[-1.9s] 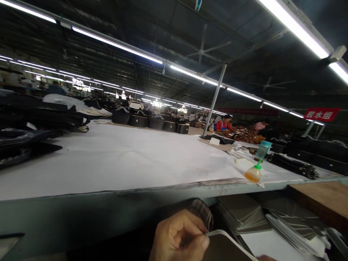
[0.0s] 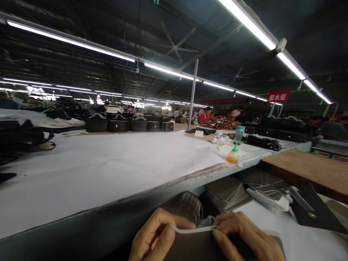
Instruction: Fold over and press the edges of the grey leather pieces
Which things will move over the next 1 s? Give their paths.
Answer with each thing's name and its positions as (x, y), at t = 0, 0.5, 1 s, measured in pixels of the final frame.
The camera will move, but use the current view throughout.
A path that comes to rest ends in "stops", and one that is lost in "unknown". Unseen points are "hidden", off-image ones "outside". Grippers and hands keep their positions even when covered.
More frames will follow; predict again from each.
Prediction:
grey leather piece: hidden (212, 244) (208, 219)

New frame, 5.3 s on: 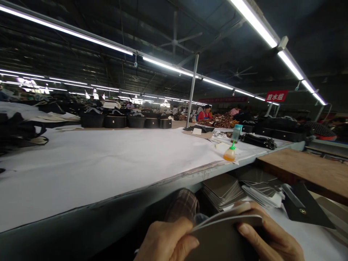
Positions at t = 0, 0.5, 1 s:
grey leather piece: hidden (229, 241) (217, 235)

